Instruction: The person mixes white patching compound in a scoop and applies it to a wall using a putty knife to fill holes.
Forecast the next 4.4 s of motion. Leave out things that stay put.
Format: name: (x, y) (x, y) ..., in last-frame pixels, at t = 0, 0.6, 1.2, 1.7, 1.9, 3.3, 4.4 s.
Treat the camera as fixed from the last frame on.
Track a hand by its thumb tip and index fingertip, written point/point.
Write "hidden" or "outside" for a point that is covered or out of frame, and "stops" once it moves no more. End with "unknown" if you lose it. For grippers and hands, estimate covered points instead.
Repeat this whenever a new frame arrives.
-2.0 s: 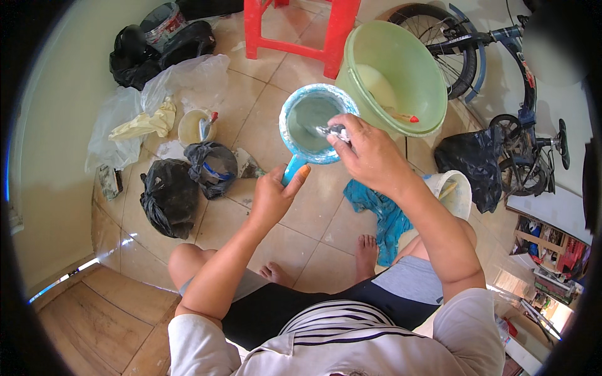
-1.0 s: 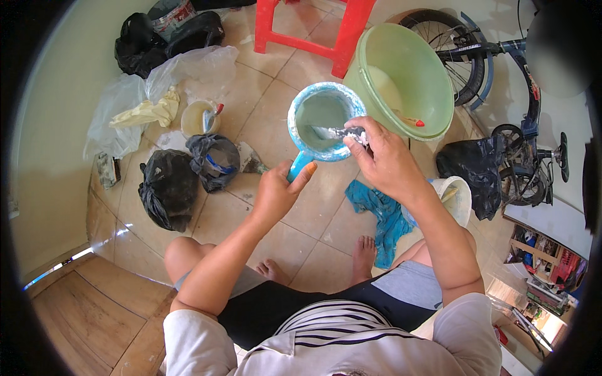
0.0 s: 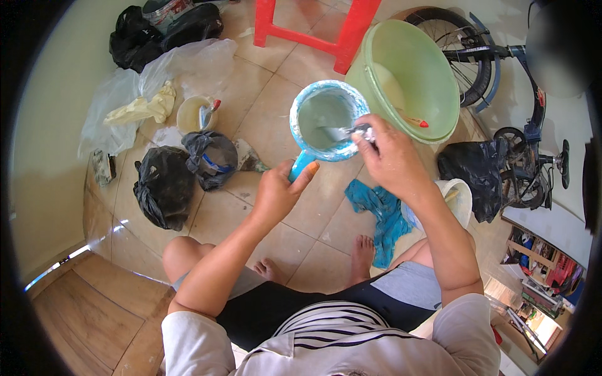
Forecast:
blue plastic scoop: (329, 120) (329, 121) (332, 122) (331, 121) (332, 122) (321, 148) (322, 150)
putty knife with dark handle: (352, 132) (339, 131) (345, 122) (356, 116) (339, 132) (340, 153) (338, 145)
left hand: (316, 167)/(301, 178) (316, 168)/(301, 177) (318, 169)/(301, 180) (317, 166)/(300, 179) (318, 168)/(301, 180) (309, 179)/(291, 187) (308, 179)/(290, 186)
right hand: (356, 138)/(359, 124) (347, 137)/(350, 123) (351, 132)/(355, 117) (355, 129)/(359, 117) (348, 135)/(352, 123) (345, 155)/(349, 148) (337, 156)/(342, 152)

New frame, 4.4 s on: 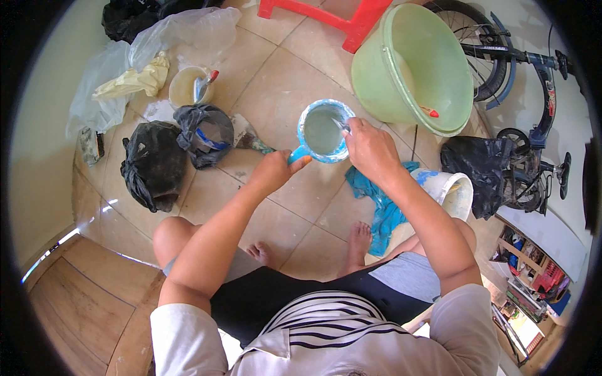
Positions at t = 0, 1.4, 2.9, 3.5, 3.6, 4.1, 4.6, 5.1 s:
blue plastic scoop: (325, 131) (327, 130) (374, 143) (371, 143) (372, 146) (417, 185) (485, 202) (451, 177)
putty knife with dark handle: (344, 127) (334, 142) (382, 152) (386, 153) (384, 163) (437, 181) (467, 190) (491, 188)
left hand: (308, 160)/(289, 167) (309, 160)/(289, 167) (351, 168)/(325, 168) (348, 173)/(321, 177) (346, 175)/(319, 179) (350, 210)/(326, 221) (386, 206)/(369, 219) (361, 163)/(347, 185)
right hand: (342, 138)/(348, 134) (339, 142)/(343, 137) (387, 159)/(392, 148) (393, 165)/(395, 153) (395, 170)/(394, 157) (442, 195)/(442, 179) (467, 200)/(466, 192) (495, 201)/(488, 196)

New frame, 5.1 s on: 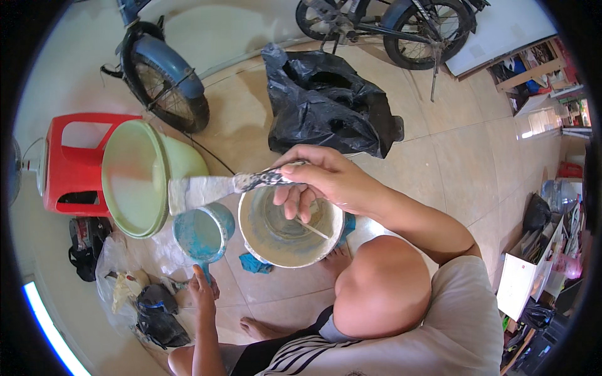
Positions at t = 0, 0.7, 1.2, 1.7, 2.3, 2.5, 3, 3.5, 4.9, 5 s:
putty knife with dark handle: (237, 183) (418, 87) (405, 96) (401, 81) (369, 82) (375, 93) (346, 120) (355, 145) (302, 138) (303, 138)
black plastic bag of powder: (327, 102) (327, 102) (332, 107) (316, 120) (317, 131) (323, 132) (318, 139) (321, 141) (325, 143) (326, 144)
left hand: (194, 266)/(209, 281) (189, 269)/(180, 267) (348, 102)/(345, 79) (319, 162)/(319, 147) (274, 127)/(245, 103) (280, 131)/(240, 102) (265, 140)/(228, 109) (270, 151)/(230, 117) (286, 160)/(245, 117) (286, 161)/(245, 116)
right hand: (285, 169)/(275, 175) (433, 119)/(419, 109) (408, 119)/(398, 121) (386, 94)/(374, 102) (355, 106)/(345, 103) (359, 121)/(349, 109) (337, 146)/(335, 140) (375, 166)/(376, 153) (317, 143)/(327, 139) (316, 144)/(325, 138)

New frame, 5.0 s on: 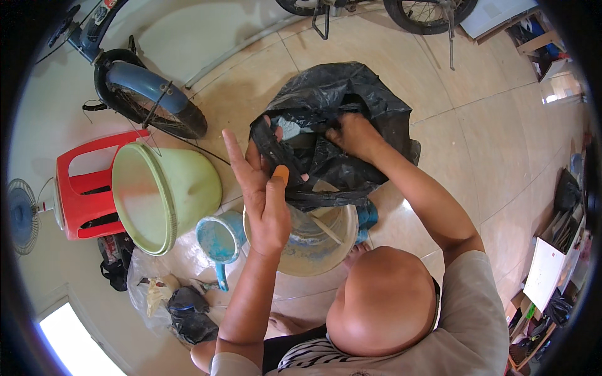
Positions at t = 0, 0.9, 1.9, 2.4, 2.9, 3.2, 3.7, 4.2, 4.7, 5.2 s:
blue plastic scoop: (219, 239) (219, 239) (219, 239) (219, 239) (219, 239) (219, 239) (219, 239) (219, 239) (219, 239) (232, 224)
putty knife with dark handle: (310, 128) (307, 132) (321, 139) (324, 137) (324, 136) (327, 137) (327, 137) (345, 146) (381, 153) (253, 218)
black plastic bag of powder: (334, 134) (324, 137) (324, 134) (324, 134) (324, 134) (324, 133) (325, 131) (322, 127) (296, 117) (296, 117)
left hand: (278, 172)/(225, 128) (264, 170)/(217, 124) (268, 172)/(225, 122) (266, 172)/(221, 122) (265, 173)/(223, 123) (267, 173)/(223, 124) (269, 172)/(224, 124) (262, 174)/(223, 124) (216, 247)/(200, 229) (228, 263)/(228, 256)
right hand: (324, 133)/(336, 125) (314, 134)/(322, 129) (342, 141)/(343, 136) (343, 140)/(346, 136) (346, 139)/(348, 137) (350, 139)/(350, 137) (348, 138)/(347, 137) (373, 150)/(369, 146) (426, 164)/(418, 155) (267, 218)/(265, 212)

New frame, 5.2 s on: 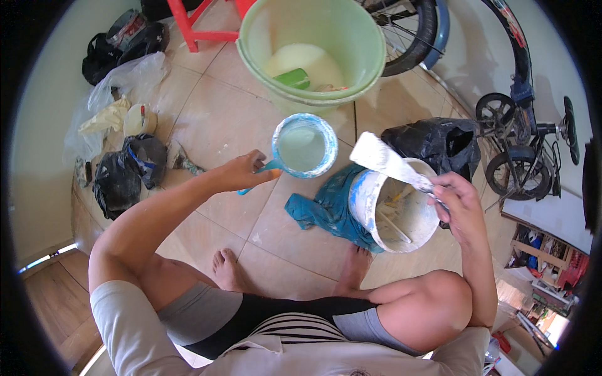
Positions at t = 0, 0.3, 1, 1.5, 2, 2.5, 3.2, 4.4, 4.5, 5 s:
blue plastic scoop: (304, 146) (307, 147) (303, 153) (308, 154) (306, 156) (309, 158) (307, 156) (310, 161) stops
putty knife with dark handle: (410, 176) (338, 153) (302, 169) (316, 157) (311, 148) (314, 164) (307, 171) (318, 166) (320, 152) (312, 177)
left hand: (277, 172)/(261, 164) (285, 178)/(275, 181) (278, 184)/(266, 181) (280, 185)/(269, 177) (280, 185)/(269, 178) (280, 186)/(269, 177) stops
right hand: (436, 188)/(429, 183) (358, 158)/(359, 151) (313, 173)/(314, 166) (322, 166)/(324, 161) (320, 160)/(320, 155) (322, 170)/(324, 164) (317, 177)/(320, 172) (327, 171)/(327, 168) (328, 164)/(327, 162) (326, 181)/(326, 179)

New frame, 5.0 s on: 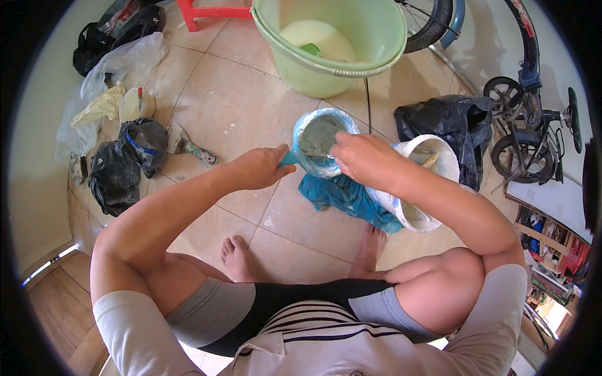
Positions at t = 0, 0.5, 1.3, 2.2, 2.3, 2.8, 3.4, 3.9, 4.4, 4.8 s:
blue plastic scoop: (325, 141) (323, 140) (323, 140) (325, 139) (325, 139) (324, 138) (324, 136) (338, 153) hidden hidden
putty knife with dark handle: (330, 155) (334, 143) (339, 133) (337, 146) (336, 149) (337, 147) (335, 134) (364, 143) hidden hidden
left hand: (292, 170)/(280, 160) (293, 169)/(281, 157) (295, 168)/(283, 158) (294, 168)/(282, 157) (295, 168)/(282, 157) (295, 167)/(283, 157) (295, 166)/(285, 158) (303, 199)/(284, 194) unknown
right hand: (346, 159)/(345, 156) (346, 152)/(346, 148) (353, 145)/(351, 140) (347, 148)/(350, 144) (347, 153)/(349, 149) (345, 152)/(344, 147) (348, 146)/(346, 141) (384, 154)/(389, 150) unknown

